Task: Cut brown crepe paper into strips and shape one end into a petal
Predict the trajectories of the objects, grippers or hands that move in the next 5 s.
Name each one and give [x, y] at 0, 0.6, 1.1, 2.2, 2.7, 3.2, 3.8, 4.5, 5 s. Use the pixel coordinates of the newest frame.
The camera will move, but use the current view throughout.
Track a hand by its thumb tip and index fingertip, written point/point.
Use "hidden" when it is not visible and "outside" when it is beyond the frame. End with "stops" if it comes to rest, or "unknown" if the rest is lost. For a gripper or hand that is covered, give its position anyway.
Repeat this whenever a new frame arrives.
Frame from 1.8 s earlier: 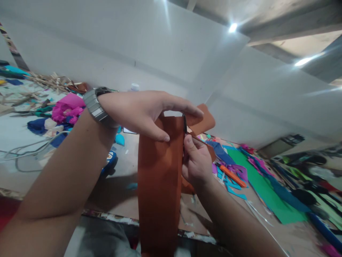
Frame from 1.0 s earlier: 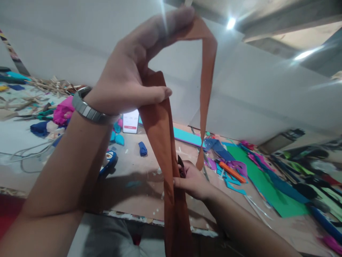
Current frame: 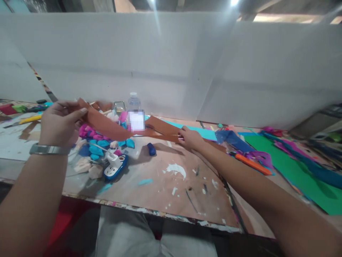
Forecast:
wide brown crepe paper sheet: [177, 133] [187, 138] stops
narrow brown crepe paper strip: [126, 134] [127, 151] [128, 151] [155, 144] [155, 140] [166, 154] [185, 168] [179, 153] [174, 154]
pink thread snips: [181, 136] [178, 143] hidden hidden [188, 142] stops
left hand: [89, 110]/[75, 103] [92, 116]/[87, 112] [82, 113]/[78, 113] [98, 130]/[96, 122] [94, 123]/[93, 115] [135, 122]/[130, 104] [186, 155]/[189, 138] [164, 123]/[156, 115] [170, 129]/[166, 122]
right hand: [177, 140]/[177, 135] [176, 146]/[176, 143] [175, 142]/[174, 142] [210, 151]/[213, 152] [211, 159]/[205, 160] [206, 172]/[200, 176] [202, 186]/[198, 190] [207, 206]/[206, 197] [188, 207]/[177, 189]

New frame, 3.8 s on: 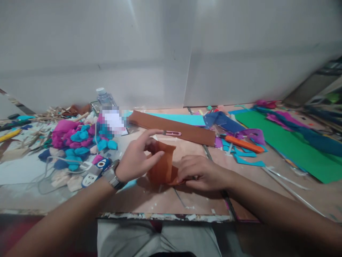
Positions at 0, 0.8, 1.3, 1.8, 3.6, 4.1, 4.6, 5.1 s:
narrow brown crepe paper strip: [162, 166] [146, 152] [144, 154] [122, 154] [92, 171] [88, 175] [121, 178] [163, 172]
left hand: [162, 151]/[162, 131] [122, 120]/[109, 113] [124, 127]/[112, 120] [79, 126]/[81, 122] unknown
right hand: [183, 182]/[178, 187] [186, 205]/[187, 194] [170, 206]/[159, 188] [168, 202]/[157, 183] [142, 160]/[152, 163] [144, 159]/[150, 160] [146, 194]/[141, 180] [163, 167]/[160, 157]

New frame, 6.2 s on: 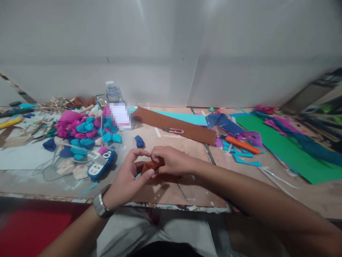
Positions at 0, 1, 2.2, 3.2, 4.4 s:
narrow brown crepe paper strip: [151, 168] [181, 149] [208, 107] [197, 107] [197, 107]
pink thread snips: [175, 131] [175, 131] [175, 131] [168, 127] [183, 122]
left hand: [151, 168]/[149, 155] [169, 144]/[171, 139] [174, 156]/[171, 154] [171, 158]/[171, 158] [168, 150]/[166, 149]
right hand: [152, 175]/[159, 165] [181, 143]/[182, 138] [213, 110]/[207, 107] [166, 133]/[167, 129] [179, 126]/[180, 124]

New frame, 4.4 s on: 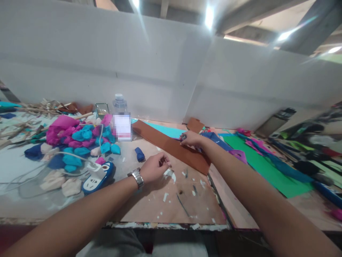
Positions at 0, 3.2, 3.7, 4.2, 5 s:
wide brown crepe paper sheet: [174, 146] [165, 175] [167, 169] [171, 166] [172, 166]
pink thread snips: [183, 138] [191, 141] [189, 147] [196, 162] [208, 174]
left hand: [171, 164]/[169, 163] [159, 148]/[153, 139] unknown
right hand: [179, 141]/[179, 139] [182, 143]/[186, 143] [181, 152]/[182, 152] [186, 167]/[189, 168] [202, 182]/[199, 171]

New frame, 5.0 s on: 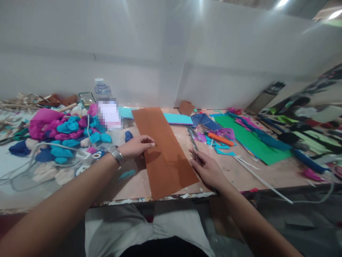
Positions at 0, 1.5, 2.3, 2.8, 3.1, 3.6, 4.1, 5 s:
pink thread snips: [195, 151] [184, 215] [182, 211] [183, 210] [185, 211] [186, 210] [188, 211] [186, 214]
left hand: [158, 146]/[156, 145] [158, 176]/[155, 160] [157, 176]/[147, 157] [158, 174]/[162, 172] [158, 177]/[162, 168] [164, 179]/[167, 170] [164, 181]/[167, 174] [165, 196]/[170, 191]
right hand: [191, 159]/[188, 151] [182, 194]/[169, 200] [179, 190]/[169, 199] [179, 189]/[171, 201] [182, 190]/[176, 207] [184, 189]/[174, 202] [184, 189]/[172, 198] [182, 194]/[175, 208]

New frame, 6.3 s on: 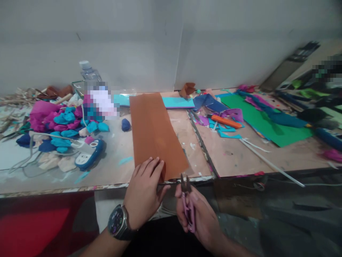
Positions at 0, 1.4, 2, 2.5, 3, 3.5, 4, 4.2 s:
pink thread snips: [188, 203] [175, 174] [185, 177] [178, 206] [178, 208] [173, 200] [171, 199] [170, 198]
left hand: [167, 183]/[165, 162] [147, 187]/[143, 169] [136, 178]/[140, 174] [143, 179]/[148, 170] [143, 174]/[150, 167] [140, 177]/[151, 168] [140, 175]/[154, 166] [140, 175]/[154, 165]
right hand: [189, 189]/[178, 197] [170, 180]/[168, 177] [178, 177]/[168, 182] [177, 188]/[165, 194] [173, 184]/[164, 194] [168, 177]/[162, 189] [166, 179]/[161, 190] [165, 179]/[160, 190]

